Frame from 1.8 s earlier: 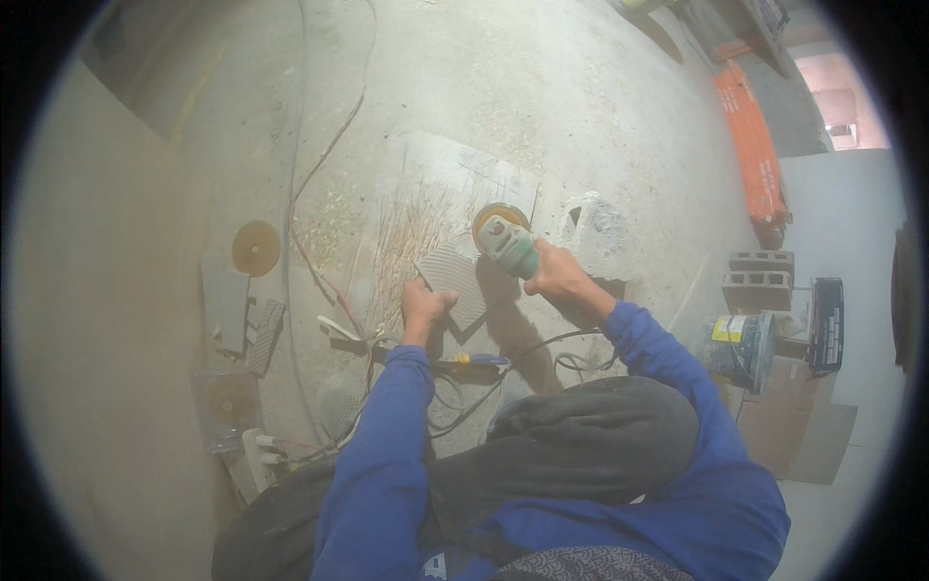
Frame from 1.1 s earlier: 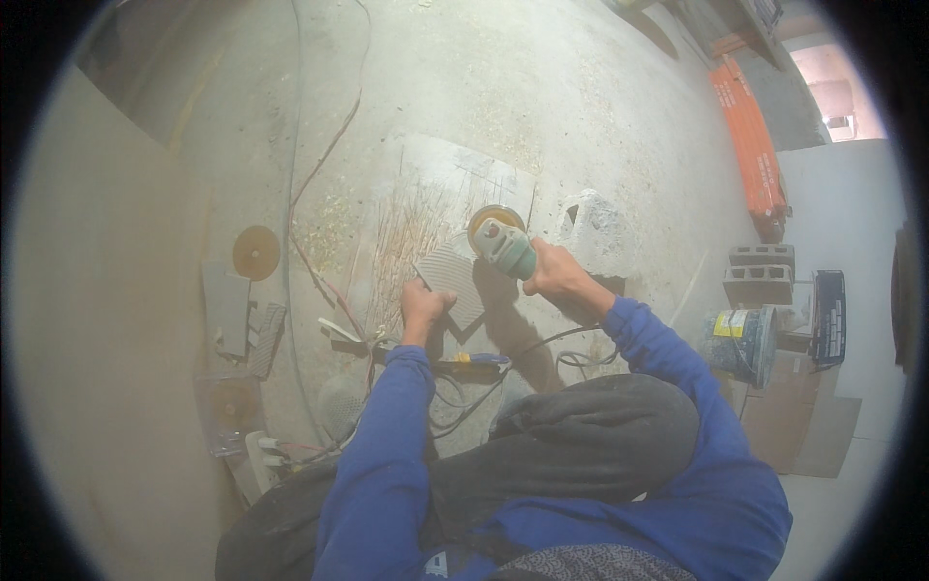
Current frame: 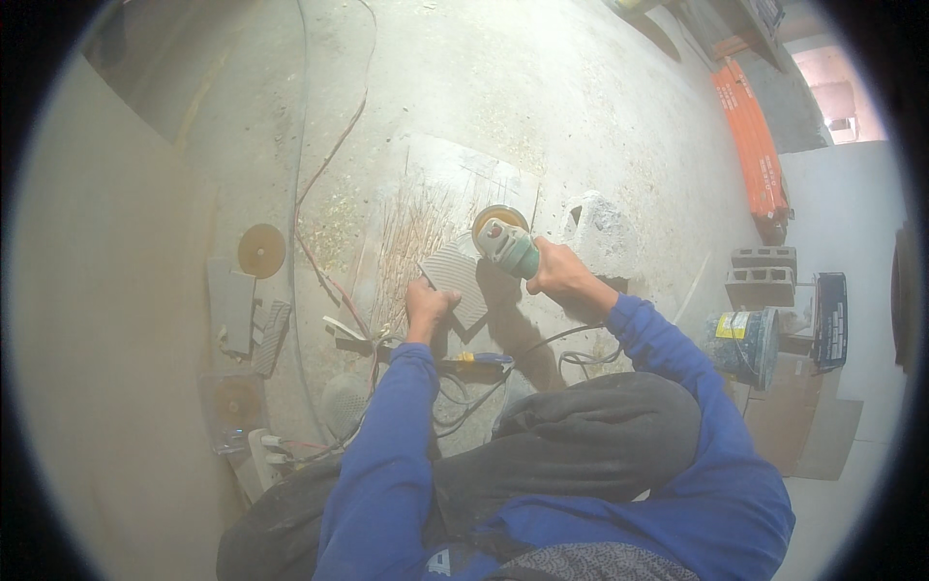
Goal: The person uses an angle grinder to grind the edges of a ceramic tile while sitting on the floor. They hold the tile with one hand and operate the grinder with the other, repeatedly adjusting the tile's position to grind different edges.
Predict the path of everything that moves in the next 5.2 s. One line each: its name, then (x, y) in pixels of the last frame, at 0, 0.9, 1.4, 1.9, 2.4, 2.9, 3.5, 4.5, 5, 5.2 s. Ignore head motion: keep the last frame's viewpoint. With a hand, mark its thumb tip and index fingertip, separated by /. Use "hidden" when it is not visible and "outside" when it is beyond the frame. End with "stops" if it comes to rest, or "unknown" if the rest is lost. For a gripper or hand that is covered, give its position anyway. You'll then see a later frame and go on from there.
gray ceramic tile with ribbed back: (456, 280) (456, 280) (455, 279) (458, 278) (458, 278) (457, 279) (457, 278) (457, 278) (449, 264) (450, 259)
left hand: (456, 293)/(448, 282) (457, 293)/(447, 282) (456, 293)/(448, 282) (456, 293)/(447, 282) (457, 294)/(448, 282) (457, 293)/(448, 282) (456, 292)/(448, 282) (455, 292)/(445, 283) (432, 273)/(418, 259) (430, 262)/(411, 244)

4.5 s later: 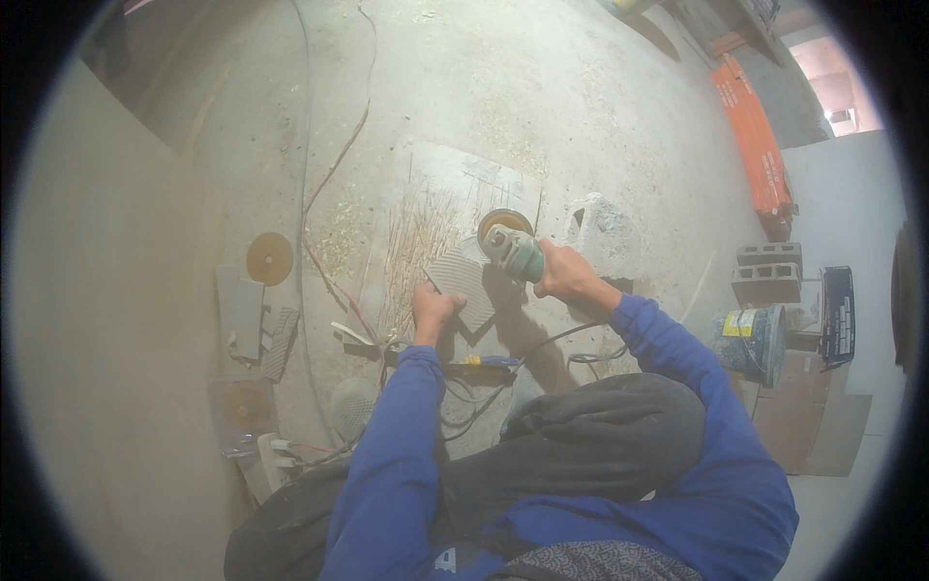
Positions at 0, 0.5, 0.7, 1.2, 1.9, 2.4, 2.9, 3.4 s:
gray ceramic tile with ribbed back: (463, 283) (455, 270) (456, 264) stops
left hand: (461, 297)/(451, 288) (438, 279)/(424, 265) (435, 267)/(417, 250) (431, 258)/(415, 241) stops

